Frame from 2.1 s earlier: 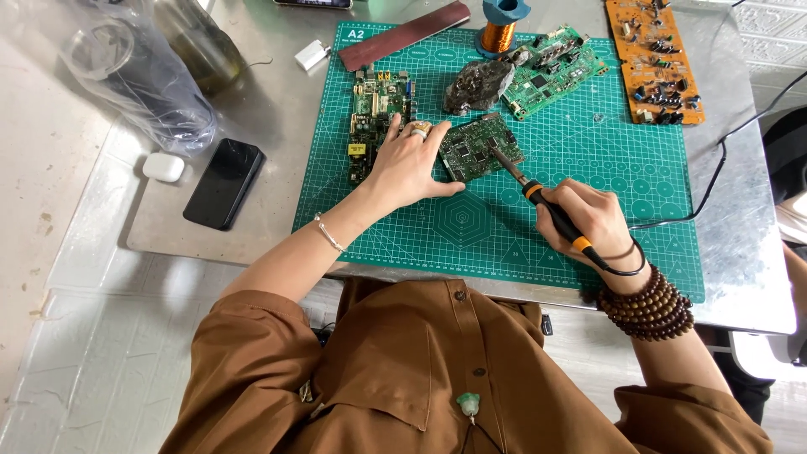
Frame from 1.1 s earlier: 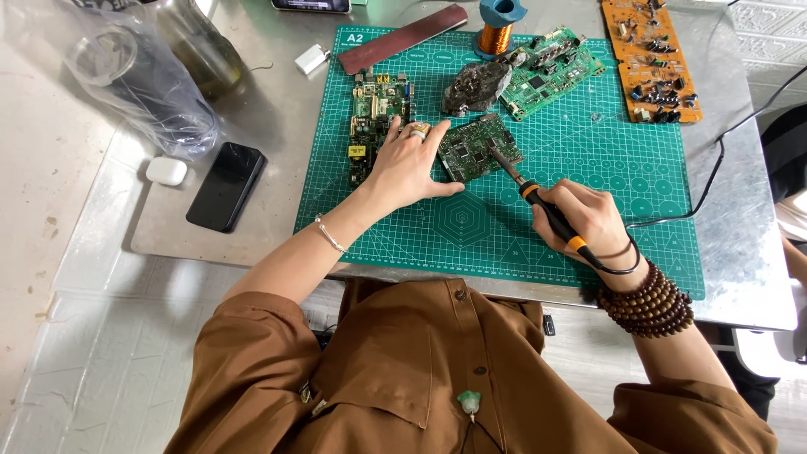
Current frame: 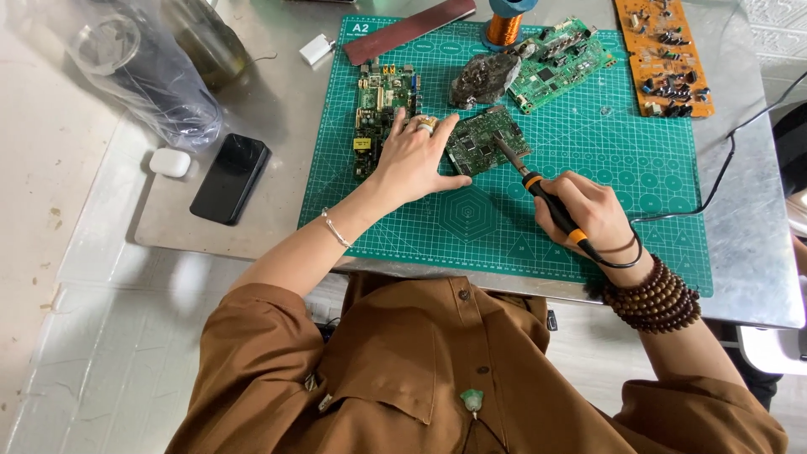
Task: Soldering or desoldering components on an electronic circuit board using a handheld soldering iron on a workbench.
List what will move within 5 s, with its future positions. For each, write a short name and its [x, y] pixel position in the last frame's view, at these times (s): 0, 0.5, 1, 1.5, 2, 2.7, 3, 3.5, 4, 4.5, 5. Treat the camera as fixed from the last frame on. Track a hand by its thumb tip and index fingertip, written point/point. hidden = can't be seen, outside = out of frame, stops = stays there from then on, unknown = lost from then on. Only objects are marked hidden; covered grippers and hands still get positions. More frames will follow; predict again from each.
left hand: [475, 184]/[453, 116] [384, 78]/[442, 5] [433, 88]/[492, 11] [476, 142]/[533, 55] [488, 185]/[465, 116] [477, 177]/[459, 124] [471, 174]/[453, 118] stops

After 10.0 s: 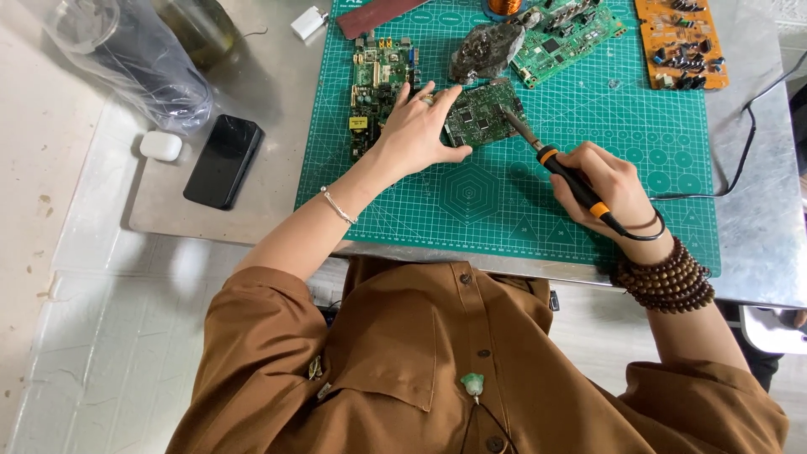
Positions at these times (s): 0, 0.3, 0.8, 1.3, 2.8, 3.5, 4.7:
left hand: [471, 152]/[459, 85] [470, 153]/[458, 85] [471, 153]/[460, 84] [473, 152]/[461, 81] [471, 152]/[458, 81] [468, 155]/[457, 90] [470, 154]/[452, 108]

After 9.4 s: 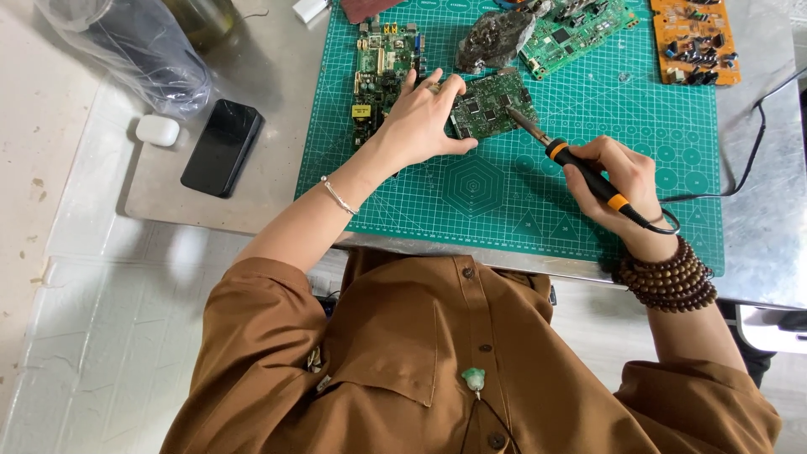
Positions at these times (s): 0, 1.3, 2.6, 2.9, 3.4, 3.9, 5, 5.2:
right hand: [566, 167]/[577, 161] [553, 173]/[566, 164] [560, 168]/[572, 160] [557, 168]/[567, 157] [557, 168]/[568, 161] [559, 171]/[570, 163] [555, 168]/[567, 161] [548, 164]/[560, 154]

